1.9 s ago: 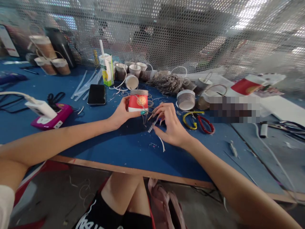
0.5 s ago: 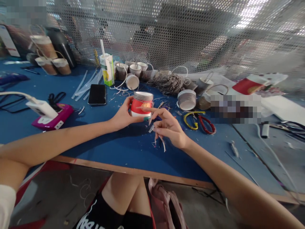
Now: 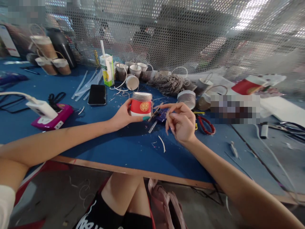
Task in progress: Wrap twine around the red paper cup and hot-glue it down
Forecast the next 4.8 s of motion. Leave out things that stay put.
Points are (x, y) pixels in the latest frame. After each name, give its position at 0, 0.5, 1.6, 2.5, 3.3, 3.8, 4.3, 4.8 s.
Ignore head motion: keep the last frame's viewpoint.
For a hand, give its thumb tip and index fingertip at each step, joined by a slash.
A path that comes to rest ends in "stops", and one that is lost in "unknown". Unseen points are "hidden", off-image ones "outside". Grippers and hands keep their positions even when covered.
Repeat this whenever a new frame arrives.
left hand: (147, 119)/(140, 103) (146, 120)/(141, 103) (142, 118)/(144, 104) (142, 119)/(145, 106) (140, 119)/(147, 109) (140, 117)/(146, 108) (141, 120)/(148, 109) (140, 121)/(149, 109)
right hand: (168, 114)/(170, 115) (158, 121)/(159, 118) (168, 116)/(168, 115) (159, 123)/(157, 120) (166, 117)/(163, 116) (165, 114)/(164, 114) (168, 115)/(169, 116) (171, 113)/(171, 115)

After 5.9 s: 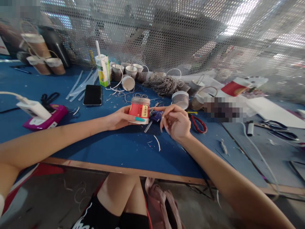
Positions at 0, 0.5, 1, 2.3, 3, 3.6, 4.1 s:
red paper cup: (140, 111) (139, 111) (139, 110) (137, 108) (130, 102) (133, 103) (135, 105)
blue hot glue gun: (156, 116) (156, 116) (156, 116) hidden (159, 116) (178, 107) (173, 111)
gray-brown twine strand: (147, 102) (147, 103) (146, 101) (144, 101) (135, 92) (138, 93) (140, 96)
left hand: (138, 120)/(144, 109) (138, 121)/(143, 108) (139, 120)/(142, 107) (136, 117)/(143, 110) (135, 112)/(130, 95) (134, 110)/(137, 102) (137, 115)/(139, 105)
right hand: (166, 116)/(166, 117) (168, 114)/(168, 116) (166, 114)/(166, 115) (155, 121)/(155, 121) (161, 124)/(163, 116) (163, 106)/(167, 115) (156, 113)/(161, 124)

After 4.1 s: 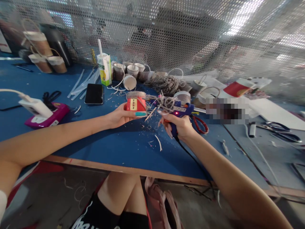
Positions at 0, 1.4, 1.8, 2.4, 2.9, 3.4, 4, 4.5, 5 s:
red paper cup: (137, 104) (137, 106) (137, 105) (137, 105) (135, 104) (137, 106) (138, 109) stops
blue hot glue gun: (176, 111) (176, 110) (177, 109) (177, 109) (161, 116) stops
gray-brown twine strand: (142, 95) (142, 95) (142, 95) (142, 94) (140, 94) (144, 97) (145, 101) (146, 104) (146, 105)
left hand: (139, 115)/(140, 105) (137, 114)/(140, 104) (139, 114)/(141, 104) (138, 113)/(140, 104) (135, 109)/(138, 105) (132, 111)/(143, 109) (139, 116)/(143, 107) (144, 123)/(144, 109) (145, 124)/(144, 110)
right hand: (158, 112)/(163, 124) (156, 113)/(165, 125) (156, 113)/(167, 124) (158, 109)/(167, 119) (149, 126)/(159, 103) (157, 129)/(157, 125) (166, 113)/(165, 118) (182, 109)/(173, 124) (172, 117)/(166, 132)

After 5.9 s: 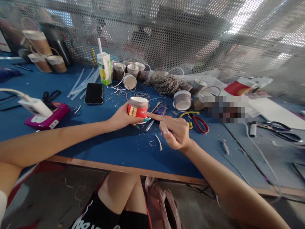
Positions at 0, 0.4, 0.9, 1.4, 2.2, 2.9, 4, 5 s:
blue hot glue gun: (160, 112) (160, 112) (160, 112) (160, 112) (161, 116) (182, 105) (178, 110) (180, 110)
gray-brown twine strand: (145, 105) (145, 107) (146, 103) (146, 103) (141, 98) (143, 96) (144, 98) (145, 98)
left hand: (147, 120)/(140, 107) (146, 122)/(140, 106) (146, 121)/(144, 107) (142, 124)/(145, 111) (141, 116)/(142, 104) (138, 111)/(140, 103) (139, 114)/(141, 104) (137, 113)/(138, 103)
right hand: (160, 128)/(165, 139) (146, 133)/(151, 135) (165, 118)/(165, 134) (171, 113)/(166, 131) (165, 128)/(164, 119) (179, 106)/(176, 115) (157, 113)/(169, 127) (156, 113)/(168, 126)

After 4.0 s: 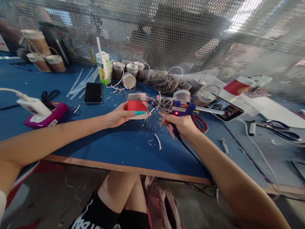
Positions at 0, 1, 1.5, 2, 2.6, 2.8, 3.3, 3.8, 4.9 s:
red paper cup: (137, 106) (138, 106) (138, 106) (138, 105) (138, 104) (139, 104) (138, 103) (138, 103) (136, 100)
gray-brown twine strand: (143, 97) (144, 97) (145, 96) (145, 96) (145, 95) (146, 95) (145, 94) (145, 93) (143, 91)
left hand: (138, 113)/(141, 103) (136, 112)/(137, 103) (136, 113)/(139, 104) (137, 112)/(140, 104) (136, 111)/(140, 103) (135, 110)/(138, 104) (134, 110)/(140, 104) (134, 110)/(140, 104) (133, 105)/(136, 102)
right hand: (156, 112)/(168, 126) (155, 112)/(167, 125) (156, 112)/(168, 124) (157, 113)/(169, 125) (159, 112)/(170, 124) (159, 111)/(171, 123) (160, 111)/(171, 123) (160, 111)/(172, 124) (162, 107)/(171, 116)

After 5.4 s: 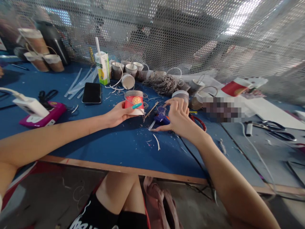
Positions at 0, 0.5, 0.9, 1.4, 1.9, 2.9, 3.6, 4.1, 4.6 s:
gray-brown twine strand: (141, 94) (141, 94) (142, 95) (144, 102) (142, 99) (143, 102) (143, 100) (143, 99) (146, 97)
left hand: (137, 107)/(137, 102) (127, 101)/(139, 108) (136, 107)/(141, 104) (142, 123)/(138, 104) (143, 120)/(135, 103) (145, 122)/(131, 105) (143, 120)/(135, 103) (141, 120)/(138, 103) (138, 119)/(142, 105)
right hand: (150, 127)/(162, 106) (145, 133)/(149, 125) (162, 111)/(160, 112) (149, 124)/(151, 124) (174, 102)/(168, 117) (141, 127)/(136, 126) (157, 113)/(157, 124) (172, 101)/(170, 117) (167, 102)/(163, 117)

